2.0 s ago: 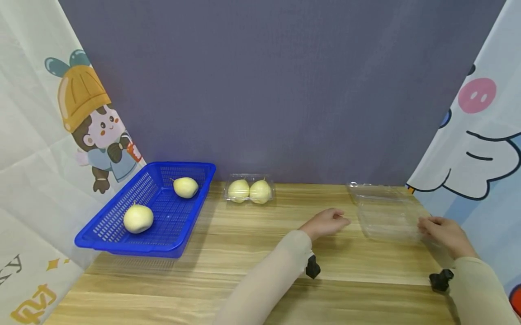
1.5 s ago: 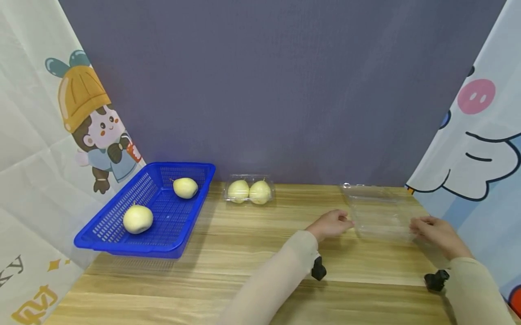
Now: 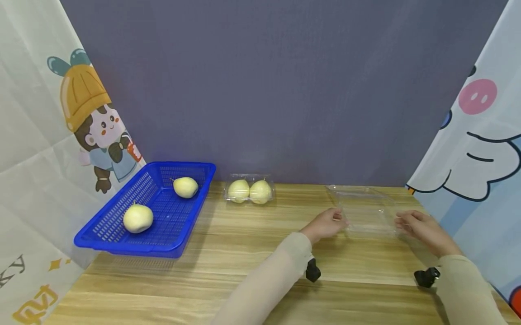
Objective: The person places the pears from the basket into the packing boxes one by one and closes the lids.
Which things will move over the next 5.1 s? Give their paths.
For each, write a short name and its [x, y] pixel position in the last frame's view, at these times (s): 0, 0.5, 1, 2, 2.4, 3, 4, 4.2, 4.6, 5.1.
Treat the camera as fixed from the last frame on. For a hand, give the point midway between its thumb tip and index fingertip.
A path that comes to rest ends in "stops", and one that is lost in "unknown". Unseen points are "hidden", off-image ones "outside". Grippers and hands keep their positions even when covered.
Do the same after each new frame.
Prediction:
clear plastic clamshell box: [366, 211] [361, 210] [355, 210] [340, 209] [334, 209] [325, 210] [311, 209] stops
left hand: [350, 217] [344, 216] [339, 216] [323, 215] [315, 215] [306, 214] [291, 215] [290, 215] [288, 218] [287, 222]
right hand: [404, 215] [398, 214] [393, 211] [377, 211] [370, 209] [360, 208] [345, 209] [343, 209] [342, 211] [341, 216]

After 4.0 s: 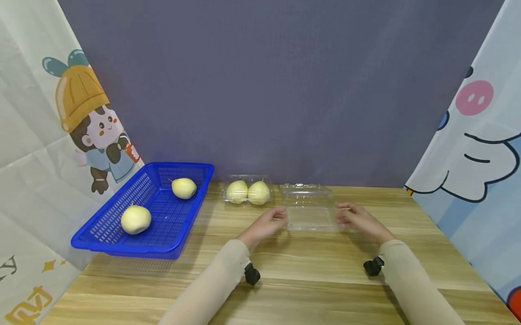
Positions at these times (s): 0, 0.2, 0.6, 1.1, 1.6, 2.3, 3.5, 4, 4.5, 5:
left hand: [289, 216] [288, 216] [286, 219] [285, 223] [285, 223] [284, 223] [276, 215] [264, 198] [249, 181] [219, 172]

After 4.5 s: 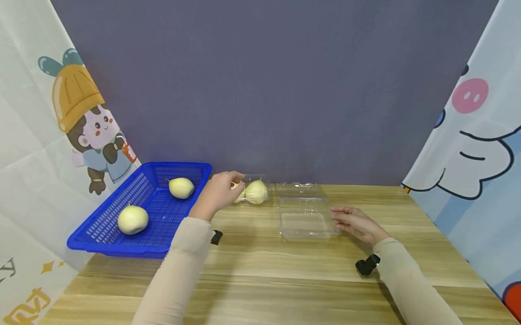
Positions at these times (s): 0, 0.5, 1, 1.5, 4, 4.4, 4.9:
left hand: [246, 181] [215, 171] [192, 170] [165, 178] unknown

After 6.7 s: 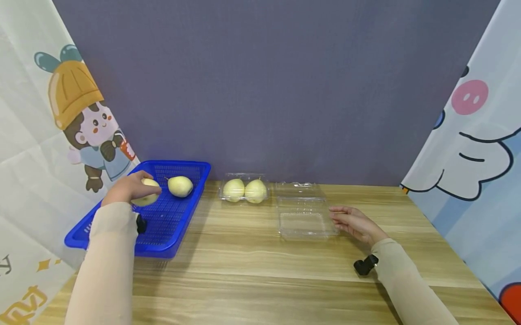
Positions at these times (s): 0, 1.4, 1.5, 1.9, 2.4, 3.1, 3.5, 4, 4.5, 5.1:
yellow pear: [145, 192] [184, 177] [187, 177] [198, 176] [216, 176] [239, 181] [252, 186] [270, 193] [287, 198] [304, 208]
left hand: [154, 186] [193, 175] [195, 176] [207, 176] [224, 177] [249, 182] [263, 186] [281, 194] [297, 198] [315, 207]

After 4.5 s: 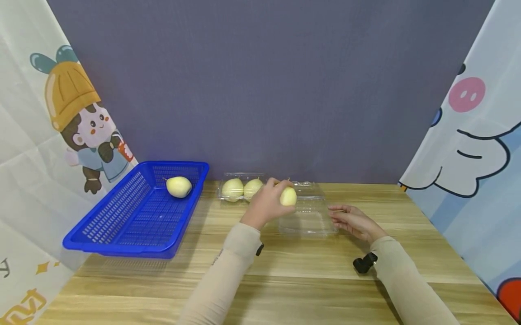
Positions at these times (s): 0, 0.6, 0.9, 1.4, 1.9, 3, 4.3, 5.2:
yellow pear: [287, 198] [303, 207] [309, 210] [313, 215] [313, 216] stops
left hand: [296, 198] [314, 206] [320, 209] [324, 215] [325, 217] [322, 214] [323, 210] [304, 197]

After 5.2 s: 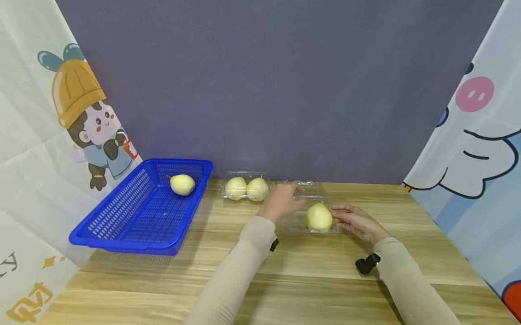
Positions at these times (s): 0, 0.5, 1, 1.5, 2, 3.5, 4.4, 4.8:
left hand: [307, 197] [284, 180] [260, 168] [236, 161] [211, 158] [186, 183] [189, 188] [191, 190]

